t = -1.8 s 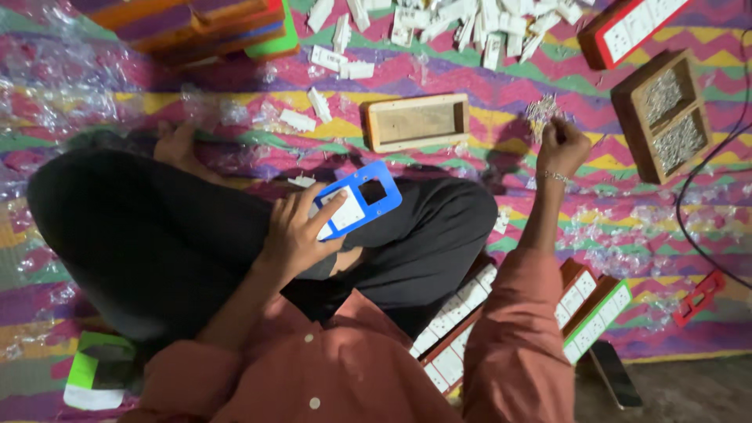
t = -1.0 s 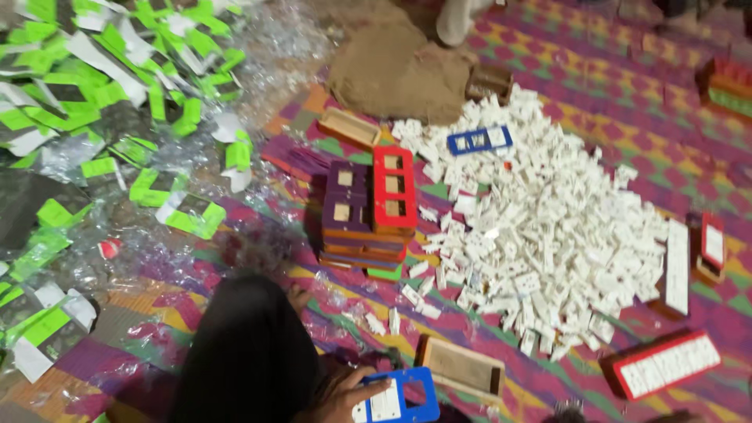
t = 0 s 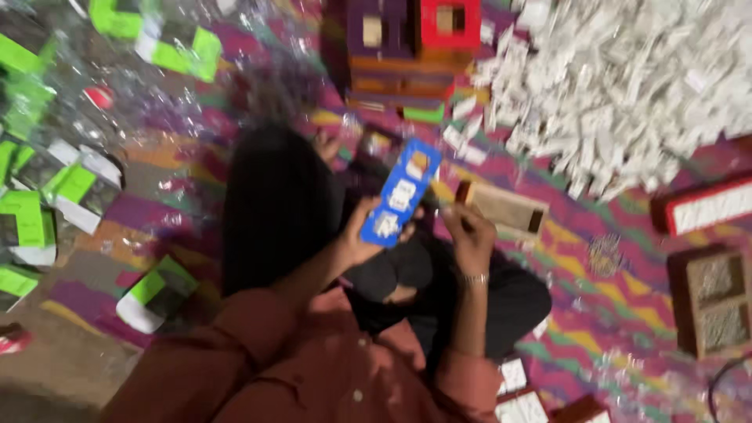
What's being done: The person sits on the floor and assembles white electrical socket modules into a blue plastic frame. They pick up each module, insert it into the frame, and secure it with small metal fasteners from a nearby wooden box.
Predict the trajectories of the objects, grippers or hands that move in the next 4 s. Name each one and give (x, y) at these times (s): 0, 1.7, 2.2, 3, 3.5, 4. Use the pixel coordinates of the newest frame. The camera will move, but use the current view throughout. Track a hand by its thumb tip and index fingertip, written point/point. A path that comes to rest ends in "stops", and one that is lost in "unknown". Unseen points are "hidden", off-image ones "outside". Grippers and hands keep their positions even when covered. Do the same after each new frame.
blue plastic frame with white sockets: (402, 194) hidden hidden (418, 193) (414, 195) (416, 202)

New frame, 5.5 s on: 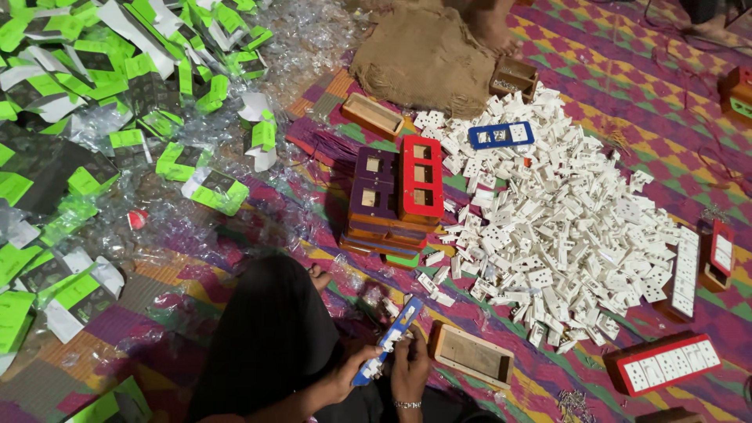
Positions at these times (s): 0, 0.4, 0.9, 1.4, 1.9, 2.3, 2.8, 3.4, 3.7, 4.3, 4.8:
blue plastic frame with white sockets: (388, 341) (389, 345) (385, 345) (382, 343) (382, 342) (383, 343) (383, 359) (383, 354) (380, 351) (362, 346) (378, 350)
left hand: (375, 347)/(381, 362) (373, 349)/(385, 365) (370, 348)/(381, 361) (367, 347)/(381, 360) (367, 345)/(386, 360) (368, 346)/(383, 356) (367, 360)/(382, 371) (370, 355)/(383, 372) (369, 357)/(379, 374) (348, 347)/(365, 365) (370, 383)/(377, 336)
right hand: (403, 340)/(410, 326) (408, 340)/(407, 331) (400, 341)/(405, 328) (402, 340)/(399, 332) (400, 342)/(397, 333) (399, 341)/(397, 330) (403, 343)/(395, 342) (402, 343)/(393, 343) (399, 344)/(392, 341) (380, 346)/(379, 340) (497, 381)/(496, 379)

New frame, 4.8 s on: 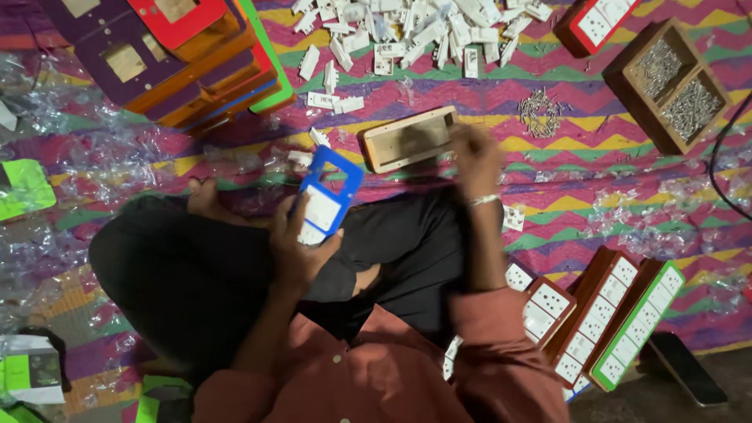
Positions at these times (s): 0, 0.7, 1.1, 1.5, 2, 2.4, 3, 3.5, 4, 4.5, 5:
blue plastic frame with white sockets: (322, 206) (351, 218) (358, 217) (359, 217) (359, 215) (362, 207) (359, 204) (354, 206) (363, 196) (359, 198) (356, 196)
left hand: (337, 234)/(310, 195) (352, 245)/(340, 222) (358, 244)/(349, 224) (360, 243)/(356, 223) (361, 244)/(357, 221) (367, 238)/(360, 213) (365, 235)/(365, 211) (365, 233)/(357, 208) (366, 227)/(358, 214) (363, 234)/(359, 214) (361, 231)/(355, 208)
right hand: (455, 139)/(454, 137) (532, 107)/(537, 102) (544, 104)/(553, 103) (550, 112)/(562, 97) (390, 227)/(387, 224) (379, 220)/(373, 213) (372, 224)/(368, 212) (372, 223)/(366, 209) (382, 203)/(394, 187) (379, 203)/(382, 196) (375, 199)/(374, 187)

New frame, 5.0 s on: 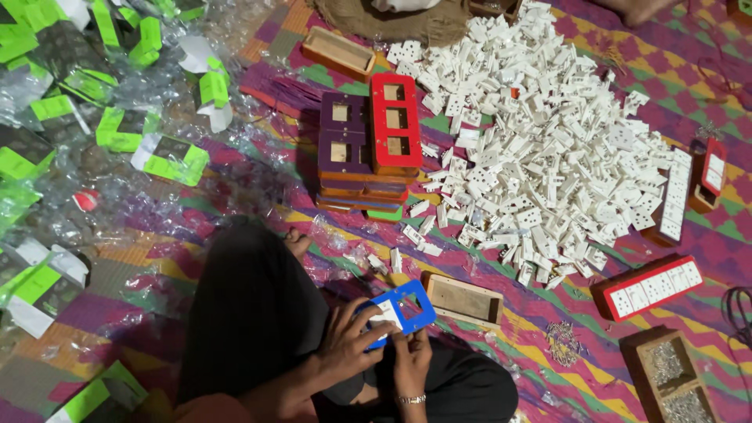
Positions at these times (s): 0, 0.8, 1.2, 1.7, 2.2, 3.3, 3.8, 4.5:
blue plastic frame with white sockets: (389, 317) (377, 331) (378, 327) (376, 331) (380, 329) (380, 327) (382, 326) (373, 326)
left hand: (380, 349)/(389, 326) (384, 329)/(380, 317) (381, 327)/(376, 315) (380, 330)/(377, 303) (381, 327)/(375, 299) stops
right hand: (398, 330)/(402, 320) (390, 335)/(392, 329) (389, 339)/(393, 336) (386, 340)/(391, 344) (401, 337)/(395, 328) (398, 338)/(398, 341) (391, 334)/(391, 344) (382, 340)/(388, 335)

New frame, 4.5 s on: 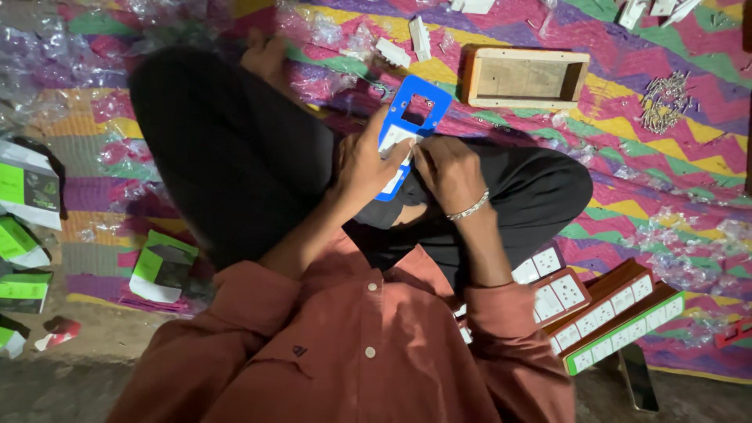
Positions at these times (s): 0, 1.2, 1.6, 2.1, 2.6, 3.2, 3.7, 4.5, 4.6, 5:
blue plastic frame with white sockets: (403, 139) (395, 145) (393, 145) (391, 147) (391, 146) (390, 144) (391, 145) (384, 149) stops
left hand: (409, 143)/(395, 102) (403, 144)/(395, 106) (400, 142)/(392, 107) (399, 141)/(391, 107) (398, 142)/(389, 103) (398, 140)/(388, 103) (399, 140)/(392, 105) (395, 147)/(380, 107) (399, 150)/(382, 108) (398, 156)/(380, 107)
right hand: (417, 153)/(423, 146) (407, 158)/(421, 153) (407, 161)/(416, 157) (405, 154)/(416, 151) (406, 159)/(414, 149) (407, 155)/(417, 154) (405, 152)/(418, 150) (646, 118)/(652, 115) (650, 117)/(654, 115) (670, 81)/(670, 84)

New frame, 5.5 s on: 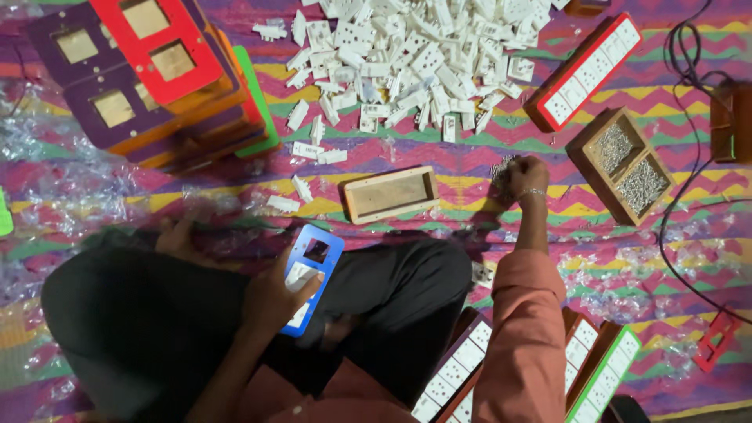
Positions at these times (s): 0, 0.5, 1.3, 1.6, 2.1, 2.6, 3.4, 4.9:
blue plastic frame with white sockets: (305, 280) (307, 279) (308, 279) (312, 276) (311, 255) (316, 256) (316, 259) (317, 249)
left hand: (320, 280)/(295, 243) (321, 281)/(295, 245) (321, 279)/(302, 248) (321, 277)/(312, 253) (319, 251)/(310, 236) (324, 254)/(312, 237) (313, 250)/(310, 239) (319, 239)/(308, 219)
right hand: (510, 157)/(516, 158) (529, 155)/(530, 156) (516, 164)/(520, 164) (528, 169)/(530, 181) (393, 224)/(407, 224) (345, 245)/(346, 234) (340, 252)/(340, 243) (333, 234)/(336, 238)

